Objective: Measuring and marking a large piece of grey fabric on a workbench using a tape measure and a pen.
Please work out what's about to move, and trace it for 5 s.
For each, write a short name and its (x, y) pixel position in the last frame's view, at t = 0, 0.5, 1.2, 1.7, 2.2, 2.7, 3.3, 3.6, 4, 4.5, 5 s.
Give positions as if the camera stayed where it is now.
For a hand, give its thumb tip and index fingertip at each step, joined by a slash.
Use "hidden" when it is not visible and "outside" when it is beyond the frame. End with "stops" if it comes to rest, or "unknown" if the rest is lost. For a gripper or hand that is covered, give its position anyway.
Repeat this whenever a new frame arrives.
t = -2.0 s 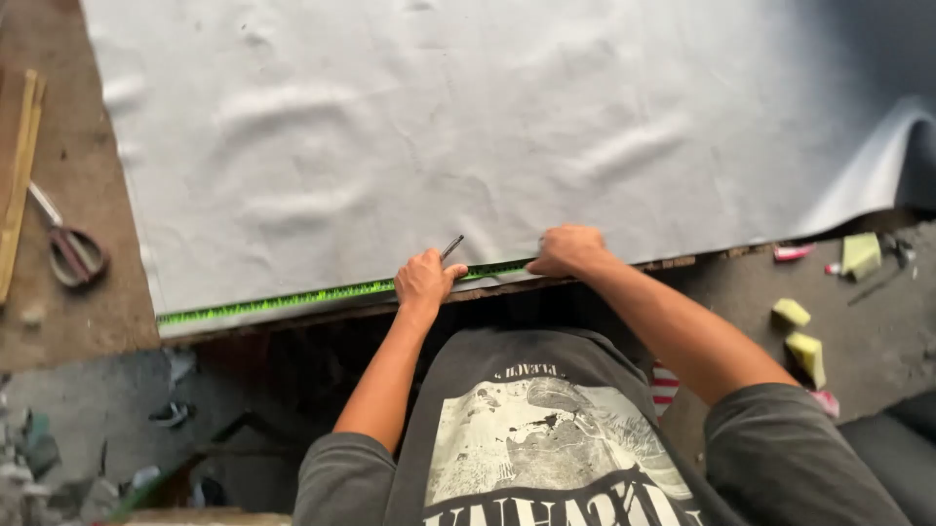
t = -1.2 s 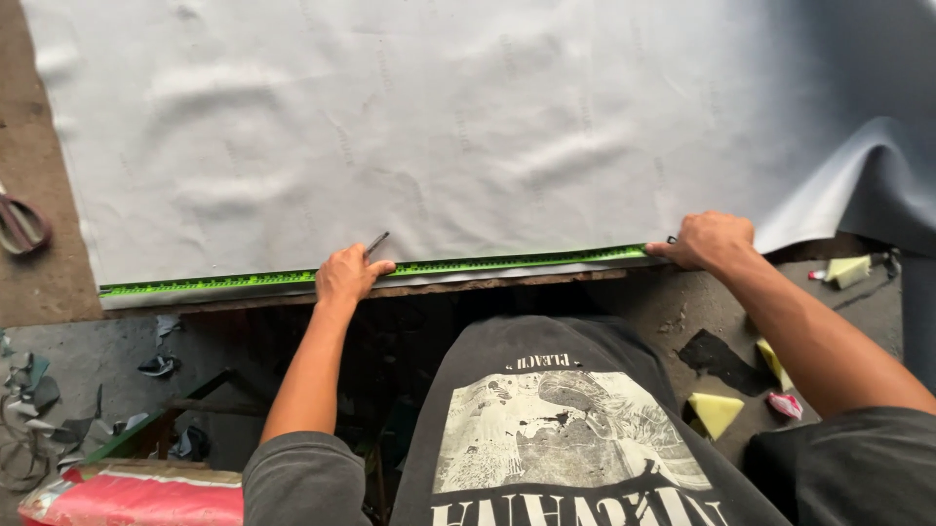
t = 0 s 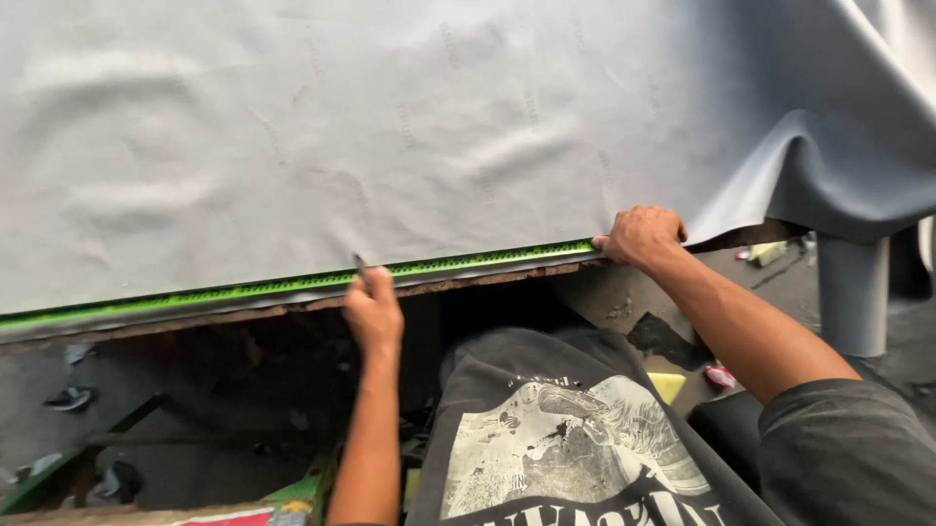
tape measure with green blade and black case: (417, 267) (427, 266) (422, 274) (432, 272) (425, 276) (427, 278) (432, 278) (426, 279) (428, 283) (400, 283) (310, 247)
pen: (361, 267) (514, 269) (561, 261) (600, 260) (512, 277) (534, 274) (528, 275) (526, 271) (528, 269) (483, 280) (381, 250)
large grey fabric sheet: (439, 131) (439, 131) (439, 131) (439, 131) (439, 131) (467, 114) (472, 118) (464, 115) (470, 120) (459, 120) (423, 109)
left hand: (377, 270)/(383, 287) (539, 269)/(532, 272) (578, 272)/(566, 265) (603, 262)/(594, 264) (532, 275)/(518, 278) (556, 264)/(556, 267) (552, 258)/(545, 272) (556, 257)/(548, 267) (555, 261)/(550, 265) (512, 268)/(510, 272) (412, 243)/(415, 253)
right hand: (593, 243)/(635, 241) (595, 245)/(634, 236) (606, 244)/(629, 228) (614, 244)/(638, 235) (614, 249)/(643, 233) (612, 247)/(640, 233) (612, 252)/(638, 237) (613, 252)/(640, 236) (612, 256)/(642, 239) (582, 258)/(609, 242) (500, 230)/(531, 220)

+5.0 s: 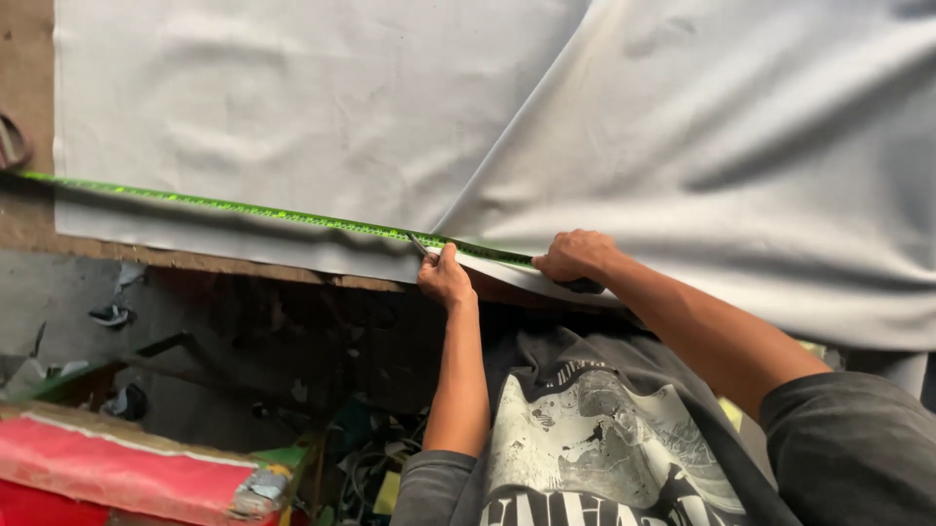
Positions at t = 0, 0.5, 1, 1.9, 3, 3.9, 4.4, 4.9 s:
tape measure with green blade and black case: (358, 228) (299, 163) (292, 123) (470, 224) (463, 209) (373, 161) (395, 171) (410, 175)
pen: (420, 247) (324, 177) (288, 138) (313, 143) (306, 144) (301, 133) (306, 135) (310, 136)
large grey fabric sheet: (490, 131) (478, 98) (473, 69) (644, 69) (535, 97) (454, 89) (467, 93) (470, 101)
left hand: (450, 248)/(450, 257) (364, 174)/(361, 184) (326, 143)/(323, 156) (355, 149)/(345, 151) (346, 145)/(336, 148) (335, 144)/(333, 152) (337, 145)/(334, 155) (339, 150)/(337, 160)
right hand: (533, 255)/(565, 254) (456, 190)/(491, 196) (452, 199)/(481, 209) (881, 319)/(854, 307) (758, 334)/(767, 337) (483, 216)/(501, 220) (562, 252)/(597, 260) (596, 254)/(640, 267)

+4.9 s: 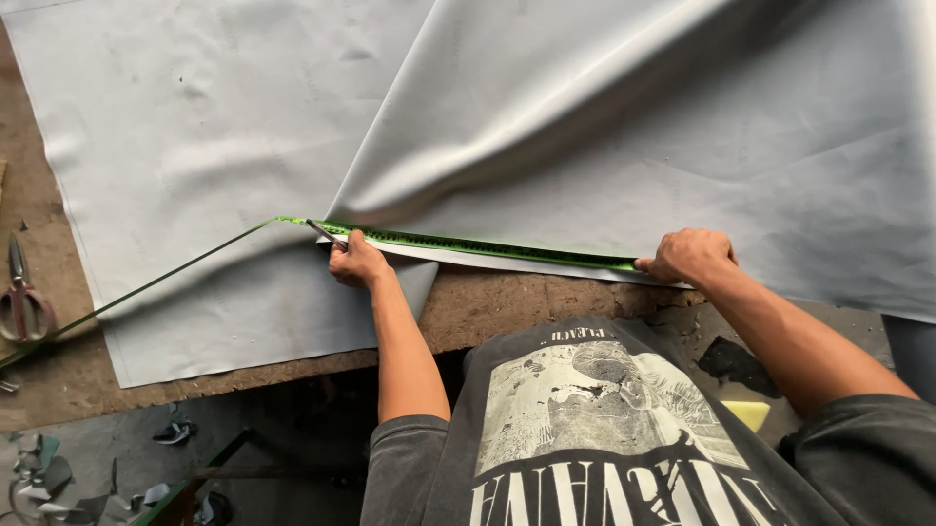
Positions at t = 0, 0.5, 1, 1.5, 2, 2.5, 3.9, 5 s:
tape measure with green blade and black case: (431, 241) (440, 242) (437, 241) (445, 243) stops
right hand: (637, 263)/(683, 261) (635, 267)/(682, 256) (634, 268)/(681, 257) (673, 256)/(738, 263) (674, 268)/(734, 271) stops

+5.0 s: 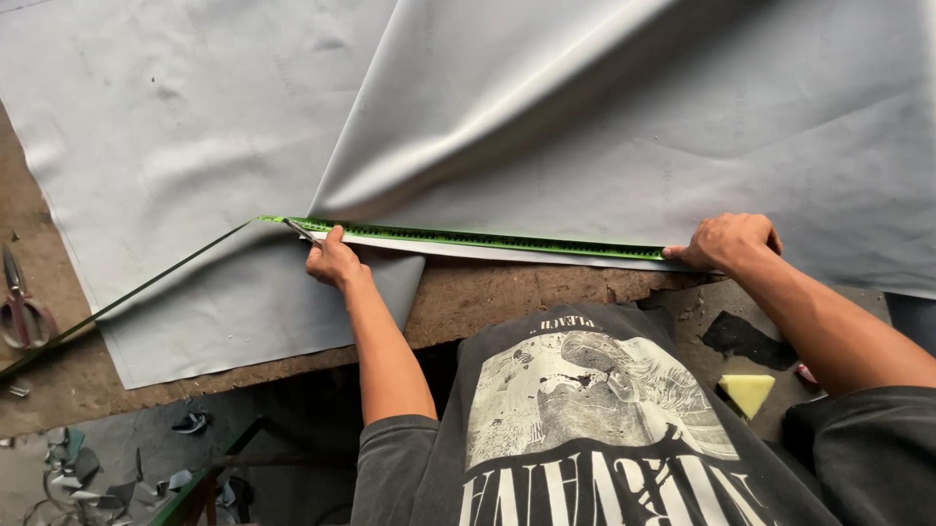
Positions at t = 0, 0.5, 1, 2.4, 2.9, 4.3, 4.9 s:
tape measure with green blade and black case: (431, 237) (435, 234) (438, 235) (541, 252) (583, 256) (587, 253) (638, 259)
pen: (301, 231) (302, 228) (308, 225) (652, 228) (658, 230) (714, 246) (744, 238)
large grey fabric sheet: (446, 146) (453, 140) (456, 137) (619, 148) stops
left hand: (338, 228)/(325, 235) (339, 228)/(327, 234) (338, 226)/(329, 233) (670, 255)/(626, 247) (681, 258)/(635, 252) (726, 255)/(697, 258) (768, 259)/(724, 257)
right hand: (662, 248)/(726, 254) (663, 250)/(725, 254) (668, 252)/(723, 250) (734, 263)/(775, 255) (810, 269)/(872, 269) (764, 260)/(846, 251) (829, 261)/(877, 255)

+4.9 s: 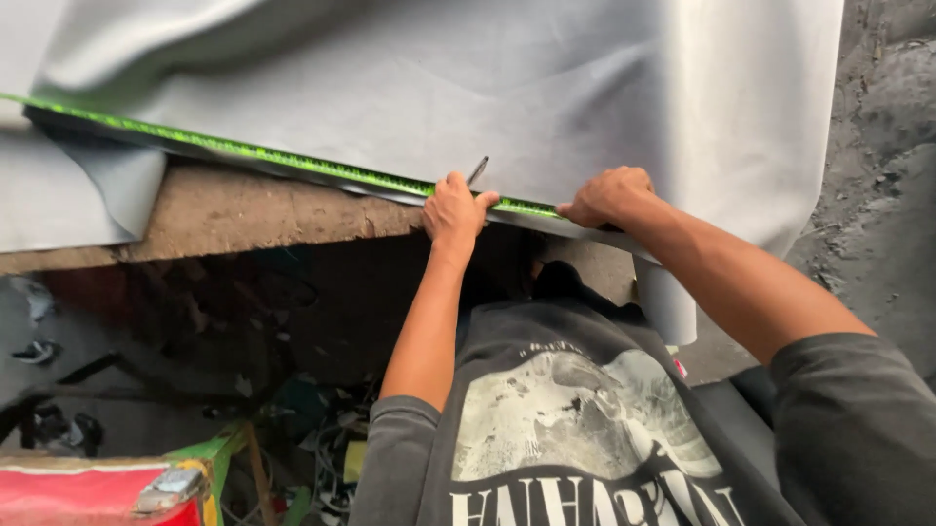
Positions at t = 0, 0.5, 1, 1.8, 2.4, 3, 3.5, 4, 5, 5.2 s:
tape measure with green blade and black case: (366, 177) (391, 183) (377, 190) (355, 182) (335, 179) (311, 178) (324, 180) stops
pen: (477, 172) (480, 174) (477, 173) (473, 171) (471, 171) (464, 173) (465, 237) (470, 228) (456, 209) (457, 202)
large grey fabric sheet: (424, 102) (424, 102) (424, 102) (424, 102) (424, 102) (424, 102) (424, 102) (424, 102) (467, 68) (463, 68)
left hand: (498, 197)/(460, 191) (504, 199)/(464, 195) (503, 198)/(461, 195) (498, 200)/(457, 192) (494, 199)/(453, 190) (490, 196)/(452, 191) (493, 234)/(493, 238) (502, 220)/(504, 225) (489, 216)/(492, 213) (485, 214)/(490, 212)
right hand: (550, 205)/(602, 209) (595, 215)/(630, 213) (598, 231)/(611, 222) (585, 225)/(614, 239) (514, 201)/(537, 200) (506, 207)/(524, 195) (499, 207)/(522, 197) (499, 218)/(523, 205) (507, 220)/(527, 202) (508, 223)/(527, 203)

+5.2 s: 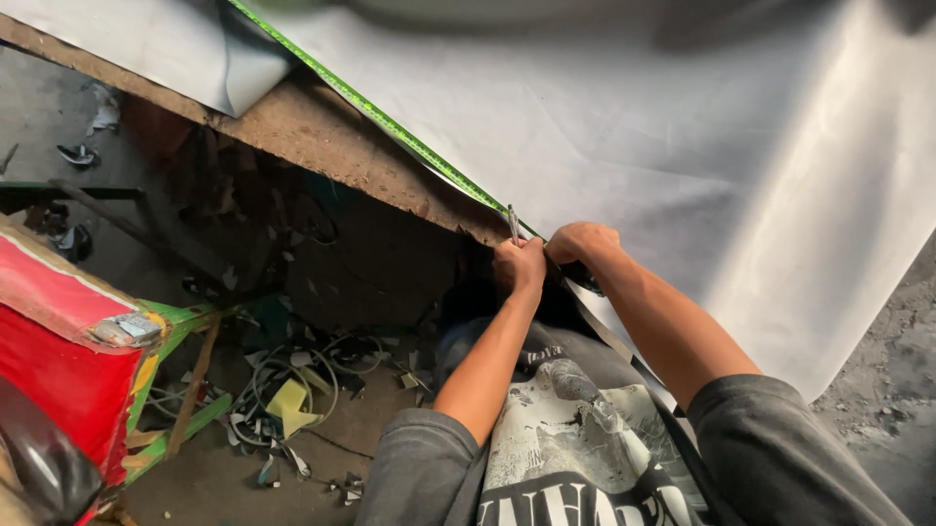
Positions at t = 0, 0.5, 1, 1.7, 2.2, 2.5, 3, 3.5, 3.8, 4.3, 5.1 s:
tape measure with green blade and black case: (417, 148) (424, 146) (370, 44) (405, 37) (414, 48) (416, 49) (423, 47) (417, 32) (418, 32) (413, 36) (413, 57)
pen: (513, 224) (508, 217) (455, 138) (464, 119) (464, 125) (464, 125) (465, 125) (452, 109) (530, 151) stops
large grey fabric sheet: (578, 117) (587, 111) (521, 43) (535, 44) (535, 70) (539, 77) stops
left hand: (531, 247)/(535, 248) (522, 236)/(523, 240) (470, 155)/(471, 159) (474, 135)/(471, 142) (475, 141)/(472, 149) (476, 142)/(473, 150) (476, 141)/(473, 148) (477, 131)/(455, 136) (529, 176)/(512, 155) (530, 186)/(506, 154) (530, 188)/(506, 160)
right hand: (548, 265)/(571, 257) (536, 243)/(563, 242) (475, 143)/(509, 158) (536, 181)/(568, 210) (540, 189)/(569, 216) (537, 196)/(565, 219) (542, 198)/(565, 213) (550, 200)/(564, 216) (554, 202)/(564, 215) (556, 211)/(564, 219) (561, 224)/(589, 249)

